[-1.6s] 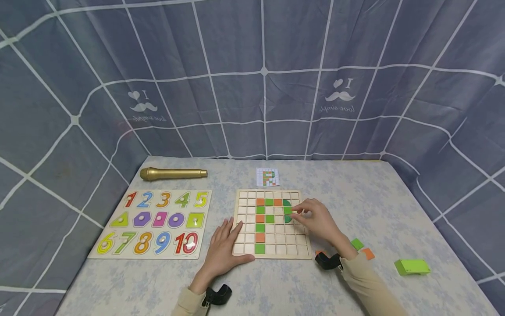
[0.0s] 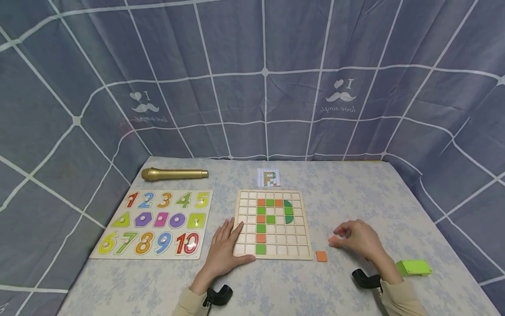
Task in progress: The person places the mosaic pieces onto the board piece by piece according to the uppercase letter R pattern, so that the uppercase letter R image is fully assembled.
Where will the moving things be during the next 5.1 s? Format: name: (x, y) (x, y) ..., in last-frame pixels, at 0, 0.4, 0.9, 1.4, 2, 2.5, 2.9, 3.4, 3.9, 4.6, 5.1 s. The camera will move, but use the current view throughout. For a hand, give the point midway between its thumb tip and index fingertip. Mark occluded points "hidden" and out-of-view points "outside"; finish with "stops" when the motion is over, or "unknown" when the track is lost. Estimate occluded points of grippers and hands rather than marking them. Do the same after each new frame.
orange square tile: (334, 241) (333, 241) (331, 240) (305, 221) (282, 218) stops
right hand: (330, 240) (332, 243) (327, 242) (303, 224) (279, 220) (277, 219) (279, 220) (279, 222) (305, 220) (323, 238) (319, 250)

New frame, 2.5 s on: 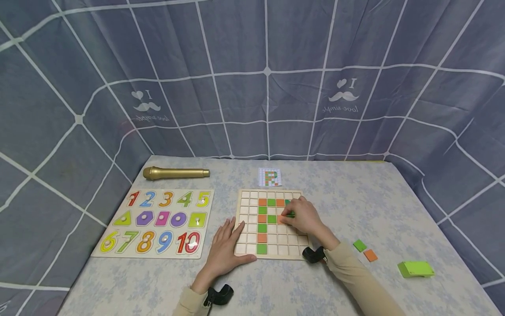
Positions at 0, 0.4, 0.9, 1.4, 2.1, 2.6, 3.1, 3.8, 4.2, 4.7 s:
right hand: (278, 219) (280, 220) (280, 222) (306, 221) (324, 238) (320, 251) (319, 259) (319, 260) (319, 259) (320, 253)

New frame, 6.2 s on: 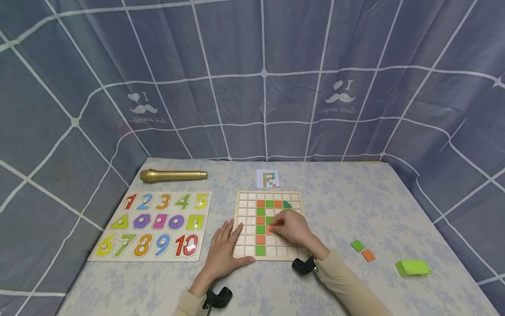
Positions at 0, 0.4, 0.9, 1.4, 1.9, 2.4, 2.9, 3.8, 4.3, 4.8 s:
right hand: (267, 230) (268, 230) (269, 230) (274, 227) (316, 220) (346, 228) (349, 239) (352, 245) (353, 247) (348, 246)

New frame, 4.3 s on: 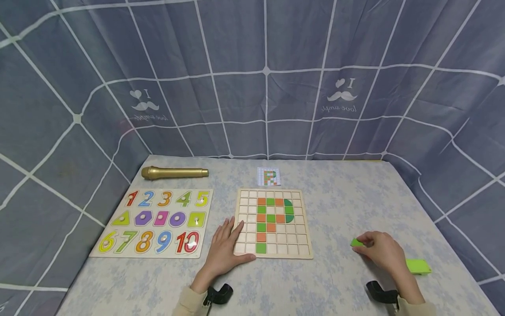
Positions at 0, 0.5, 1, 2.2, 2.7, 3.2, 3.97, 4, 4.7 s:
green square tile: (357, 243) (351, 242) (325, 227) (281, 237) stops
right hand: (354, 246) (348, 244) (323, 230) (278, 239) (280, 239) (280, 237) (336, 231) (339, 232) (366, 248)

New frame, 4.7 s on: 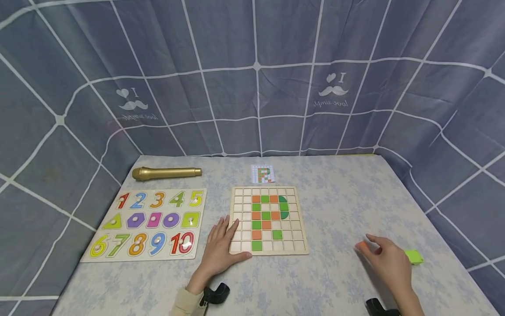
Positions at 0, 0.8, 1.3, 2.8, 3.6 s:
orange square tile: (361, 246) (362, 247) (361, 247) (292, 241) (288, 247)
right hand: (360, 242) (359, 249) (357, 249) (289, 245) (285, 246)

